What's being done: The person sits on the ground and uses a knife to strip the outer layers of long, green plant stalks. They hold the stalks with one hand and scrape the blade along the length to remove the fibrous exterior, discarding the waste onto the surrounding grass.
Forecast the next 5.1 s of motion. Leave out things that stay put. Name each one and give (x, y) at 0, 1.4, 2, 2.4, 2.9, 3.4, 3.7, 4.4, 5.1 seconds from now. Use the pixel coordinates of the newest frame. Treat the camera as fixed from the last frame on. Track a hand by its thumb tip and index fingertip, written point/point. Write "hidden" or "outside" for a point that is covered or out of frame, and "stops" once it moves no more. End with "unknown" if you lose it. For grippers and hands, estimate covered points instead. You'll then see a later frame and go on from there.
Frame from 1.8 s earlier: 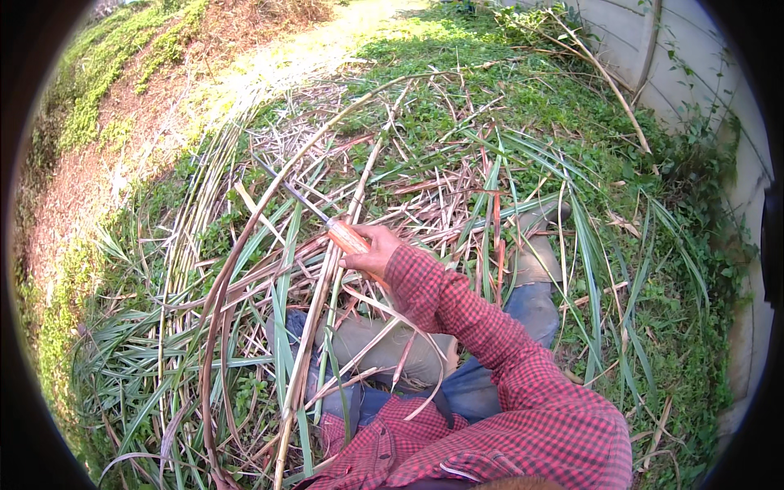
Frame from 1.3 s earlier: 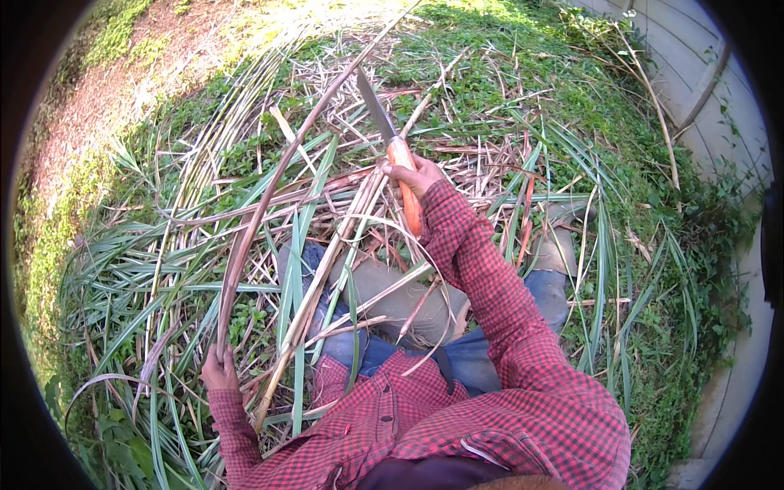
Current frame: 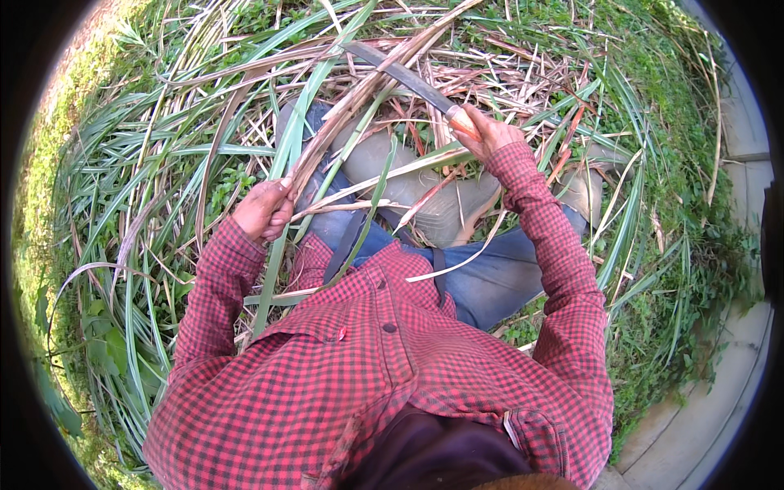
large knife with orange handle: (423, 89) (374, 133) (406, 96) (508, 38) (377, 149) (437, 109) (525, 80) (474, 113) (461, 112)
long stalk with pinkish dry sheath: (390, 69) (399, 65) (409, 47) (409, 51) (434, 79) (450, 80) (428, 88) (441, 94) (419, 95)
left hand: (285, 175)/(288, 198) (296, 191)/(311, 205) (301, 196)/(305, 207) (295, 222)/(296, 220) (306, 207)/(300, 208) (320, 206)/(311, 209) (310, 206)/(302, 209) (327, 189)/(317, 179) (306, 194)/(296, 185)
right hand: (459, 134)/(467, 106) (438, 175)/(431, 134) (477, 129)/(480, 94) (512, 72)/(527, 63) (451, 192)/(445, 148) (495, 172)/(501, 136) (531, 130)/(546, 114) (511, 174)/(521, 143) (500, 162)/(507, 131)

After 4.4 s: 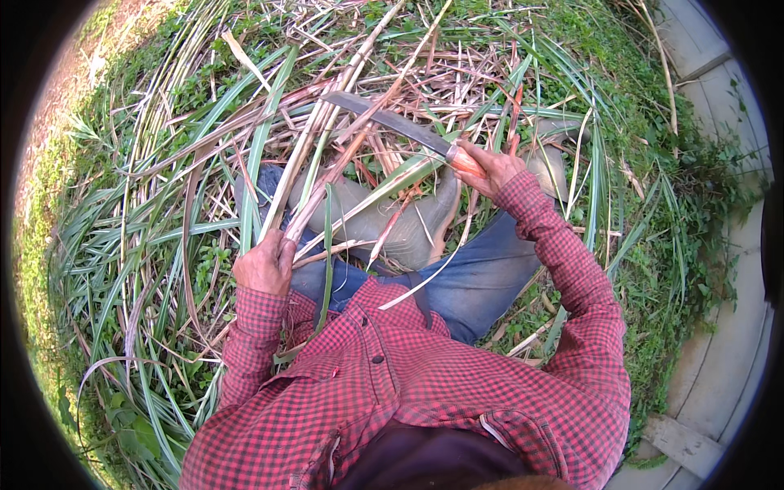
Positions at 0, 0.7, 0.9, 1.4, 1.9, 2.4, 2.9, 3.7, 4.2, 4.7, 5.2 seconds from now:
large knife with orange handle: (410, 130) (399, 132) (427, 108) (412, 111) (419, 90) (342, 189) (376, 148) (455, 107) (367, 181) (387, 166) (435, 85)
long stalk with pinkish dry sheath: (371, 122) (352, 130) (361, 121) (357, 106) (340, 112) (362, 114) (372, 109) (439, 50) (428, 37) (410, 77) (371, 120)
left hand: (292, 243)/(281, 237) (275, 253)/(264, 247) (282, 255)/(274, 245) (278, 250)/(269, 243) (262, 229)/(253, 224) (314, 184)/(315, 184) (315, 187)/(322, 191) (316, 212)/(323, 222) (323, 191)/(344, 206) (338, 194)/(359, 215) (319, 222)/(334, 233)
right hand: (463, 176)/(464, 143) (451, 168)/(449, 135) (465, 146)/(470, 119) (461, 157)/(464, 126) (446, 136)/(457, 112) (401, 242)/(400, 201) (423, 201)/(427, 168) (463, 166)/(476, 146) (431, 242)/(436, 197) (449, 223)/(454, 181) (462, 133)/(475, 110)

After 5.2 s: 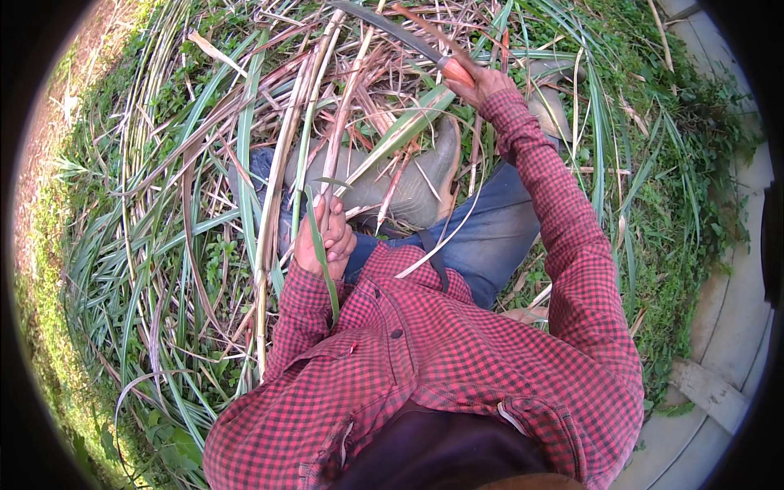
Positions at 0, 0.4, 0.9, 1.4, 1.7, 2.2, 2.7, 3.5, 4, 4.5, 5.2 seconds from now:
large knife with orange handle: (414, 42) (390, 46) (373, 76) (395, 149) (427, 149) (463, 74) (478, 126) (507, 150) (556, 163) (550, 206) (525, 205)
long stalk with pinkish dry sheath: (352, 86) (326, 93) (318, 85) (308, 97) (311, 87) (382, 98) (403, 69) (444, 41) (457, 87) (479, 126) (470, 149)
left hand: (316, 197)/(334, 207) (304, 210)/(324, 215) (298, 204)/(315, 222) (288, 194)/(309, 218) (314, 193)/(326, 211) (349, 205)/(359, 228) (411, 216)/(417, 233) (487, 232)/(487, 250) (495, 227)/(494, 248) (515, 229)/(503, 246) (493, 243)/(493, 247)
right hand: (450, 85)/(460, 60) (426, 84)/(433, 61) (423, 115)/(426, 86) (475, 189)/(466, 150) (510, 196)/(502, 155) (488, 128)/(498, 100) (467, 160)/(461, 164) (508, 204)/(495, 184) (536, 229)/(538, 195) (523, 257)/(532, 237) (498, 258)/(509, 237)

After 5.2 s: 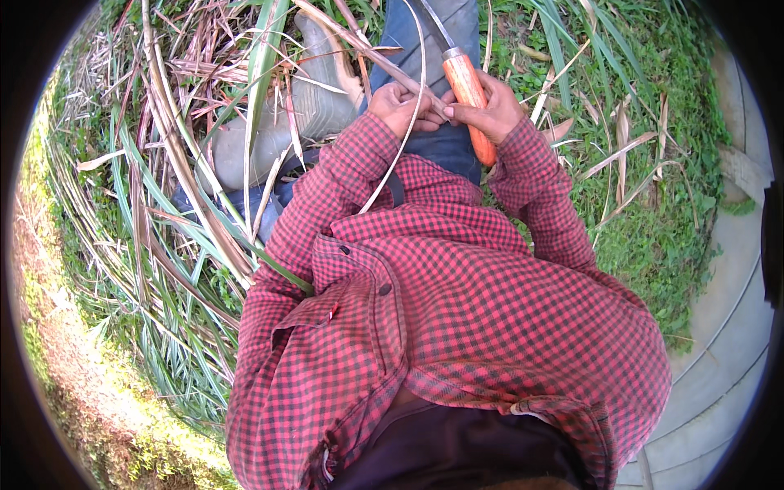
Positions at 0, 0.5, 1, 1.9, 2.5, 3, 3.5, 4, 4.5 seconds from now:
large knife with orange handle: (441, 34) (440, 38) (431, 42) (444, 37) (435, 33) (432, 33) (448, 37) (521, 47) hidden
long stalk with pinkish dry sheath: (331, 24) (336, 28) (341, 36) (307, 9) (296, 3) (298, 6) (285, 7) (253, 2) outside
left hand: (431, 97)/(438, 100) (428, 100)/(432, 106) (414, 85)/(425, 105) (223, 102)/(232, 118) (346, 31)/(323, 32) (326, 29)/(319, 30) (324, 34)/(335, 38) (302, 44)/(330, 38) (305, 41)/(328, 38)
right hand: (447, 111)/(448, 79) (446, 116)/(445, 81) (430, 116)/(443, 91) (434, 103)/(451, 80) (433, 104)/(446, 79) (430, 104)/(444, 79) (446, 105)/(456, 84) (501, 95)/(529, 77) outside

